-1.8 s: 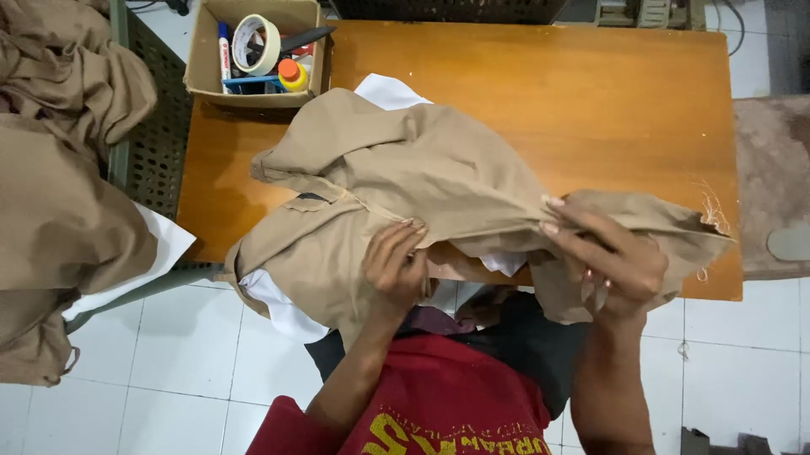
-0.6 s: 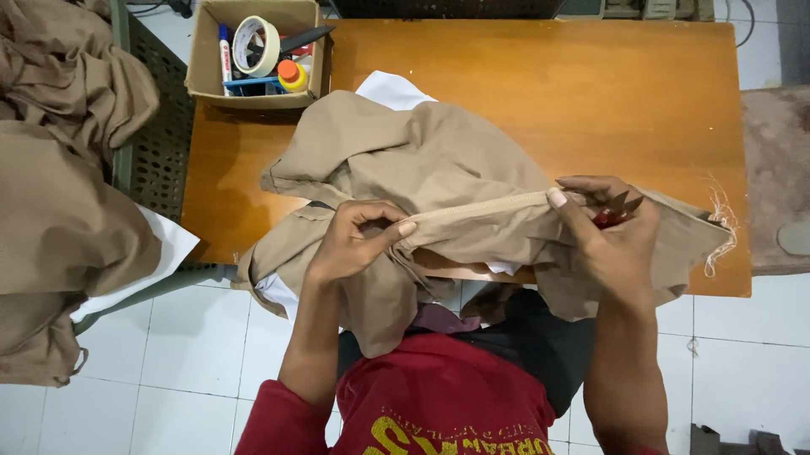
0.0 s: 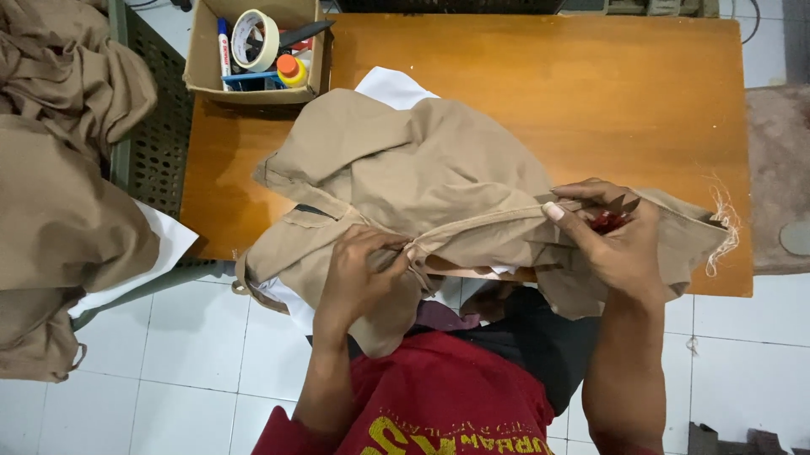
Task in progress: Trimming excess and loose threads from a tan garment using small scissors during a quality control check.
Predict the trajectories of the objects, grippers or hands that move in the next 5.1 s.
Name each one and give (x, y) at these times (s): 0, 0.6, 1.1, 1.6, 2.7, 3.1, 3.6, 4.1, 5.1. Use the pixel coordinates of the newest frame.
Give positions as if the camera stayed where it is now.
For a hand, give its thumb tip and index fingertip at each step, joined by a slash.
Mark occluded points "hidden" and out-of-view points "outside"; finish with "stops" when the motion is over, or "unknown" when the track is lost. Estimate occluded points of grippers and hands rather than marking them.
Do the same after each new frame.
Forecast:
tan garment with white pocket lining: (449, 196) (453, 190) (442, 183) (451, 192) (462, 151) (462, 154) (462, 156) (461, 160) (460, 163)
small red thread snips: (611, 219) (494, 266) (489, 233) (625, 223) (599, 211) (576, 218) (574, 236) (587, 232) (601, 219)
left hand: (414, 255)/(409, 242) (416, 252)/(423, 252) (469, 313)/(431, 295) (276, 194)/(281, 181) (467, 198)/(460, 180) (461, 199)/(456, 197) (454, 202)/(451, 190) (435, 209)/(429, 196) (385, 200)/(387, 200)
right hand: (550, 207)/(556, 195) (441, 262)/(428, 221) (446, 211)/(442, 213) (569, 162)/(576, 171) (547, 179)/(551, 181) (527, 192)/(529, 192) (518, 200)/(518, 201) (535, 192)/(542, 195) (560, 194)/(568, 189)

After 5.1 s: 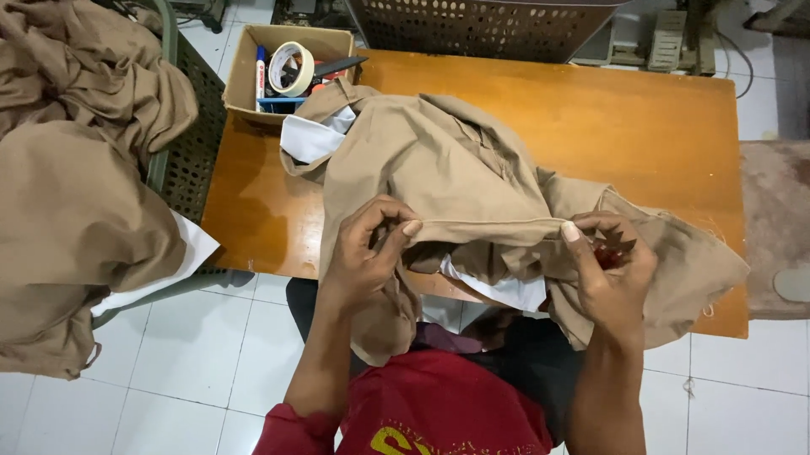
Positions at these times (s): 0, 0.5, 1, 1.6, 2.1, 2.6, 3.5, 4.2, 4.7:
small red thread snips: (610, 253) (569, 266) (575, 272) (583, 262) (580, 258) (579, 254) (533, 258) (555, 231) (525, 304)
left hand: (414, 222)/(416, 222) (430, 251)/(428, 249) outside outside (428, 314)/(428, 310) (427, 254)/(420, 236) (415, 243)/(421, 242) (443, 270)/(449, 263) (463, 269)/(475, 265)
right hand: (572, 227)/(580, 224) (527, 227)/(521, 229) (536, 231)/(532, 233) (539, 223)/(543, 224) (538, 217)/(539, 216) (541, 210)/(538, 208) (480, 229)/(489, 209) (512, 199)/(514, 193) (473, 265)/(472, 262)

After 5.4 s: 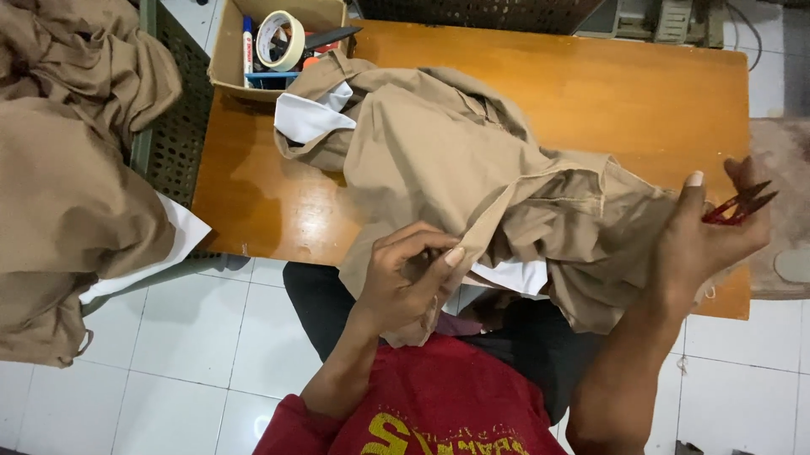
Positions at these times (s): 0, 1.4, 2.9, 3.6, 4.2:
small red thread snips: (737, 206) (580, 247) (623, 254) (622, 239) (532, 251)
left hand: (457, 254)/(460, 248) (394, 215)/(407, 215) (410, 227)/(412, 223) (398, 233)/(403, 235) (417, 228)/(417, 211)
right hand: (704, 177)/(745, 159) (533, 214)/(534, 218) (594, 180)/(602, 191) (597, 182)/(607, 184) (497, 217)/(490, 216)

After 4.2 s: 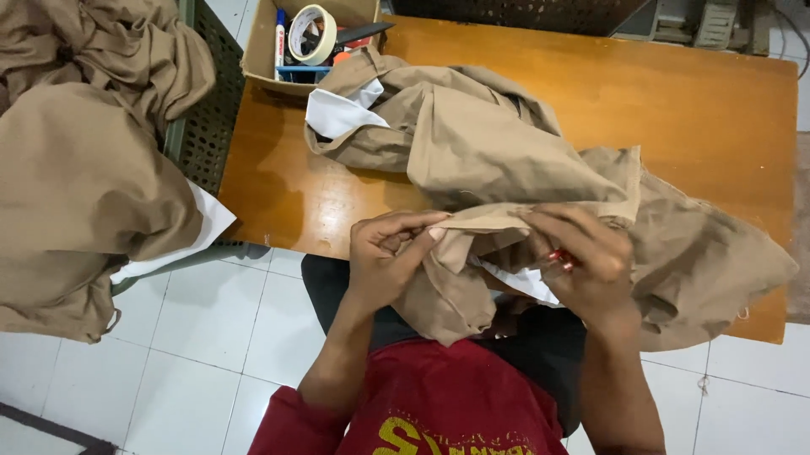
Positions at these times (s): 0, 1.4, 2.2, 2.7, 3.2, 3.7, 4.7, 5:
small red thread snips: (561, 259) (602, 243) (640, 206) (588, 336) (591, 315) (556, 320) (547, 339) (538, 346)
left hand: (443, 229)/(444, 212) (449, 238)/(448, 251) (464, 272)/(475, 267) (480, 282)/(491, 278) (493, 294)/(506, 286) (493, 279)/(502, 268) (493, 281)/(490, 273) (492, 287)/(492, 280)
right hand: (526, 222)/(519, 221) (542, 227)/(533, 206) (587, 166)/(596, 156) (523, 290)/(530, 269) (511, 293)/(514, 278) (509, 271)/(511, 261) (527, 333)/(510, 271) (534, 290)/(511, 273)

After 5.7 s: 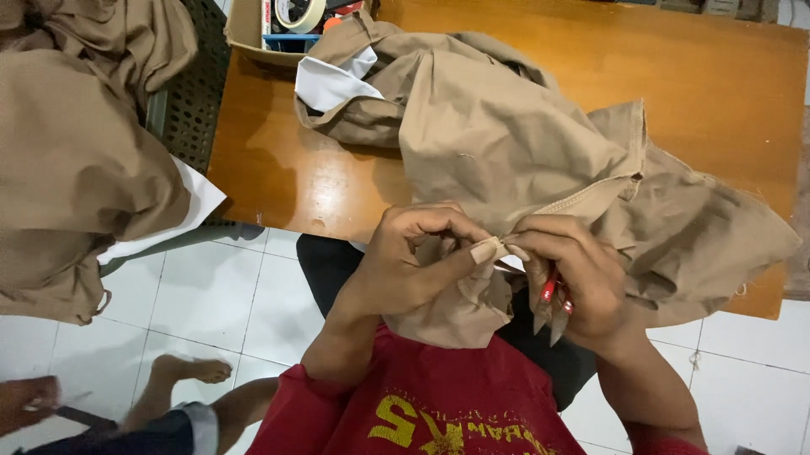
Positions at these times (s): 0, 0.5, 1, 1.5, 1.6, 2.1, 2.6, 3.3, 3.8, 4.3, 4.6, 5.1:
small red thread snips: (556, 300) (579, 282) (542, 303) (561, 260) (565, 258) (546, 255) stops
right hand: (522, 235)/(511, 239) (516, 252)/(501, 251) (509, 245)/(507, 245) (509, 228)/(503, 239) (508, 225)/(505, 235) (542, 257)/(536, 223) (521, 252)/(516, 230) stops

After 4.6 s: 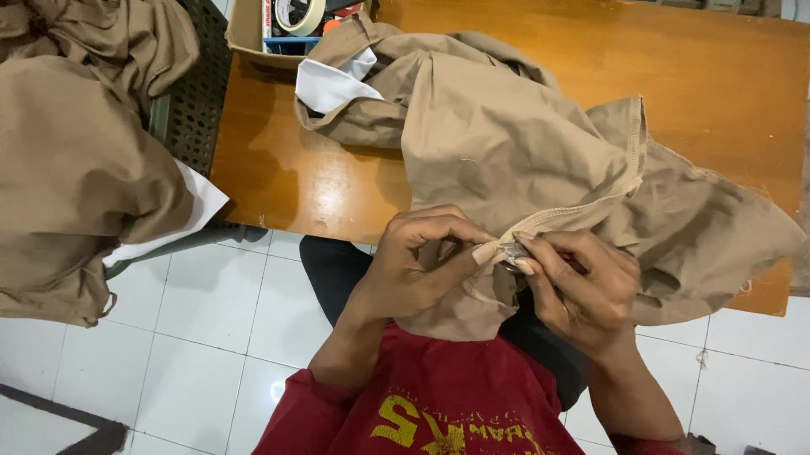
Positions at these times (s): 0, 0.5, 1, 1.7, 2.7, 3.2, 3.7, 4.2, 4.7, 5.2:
small red thread snips: (540, 254) (540, 255) (542, 255) (537, 248) (550, 264) (561, 283) (568, 330) (567, 271) (527, 258) (531, 261)
right hand: (524, 248)/(520, 236) (523, 246)/(517, 231) (524, 248)/(522, 238) (521, 249)/(520, 225) (525, 263)/(529, 235) (516, 247)/(517, 252) (542, 330)/(528, 336) (553, 274)/(551, 240) (527, 259)/(529, 243) (530, 255)/(527, 243)

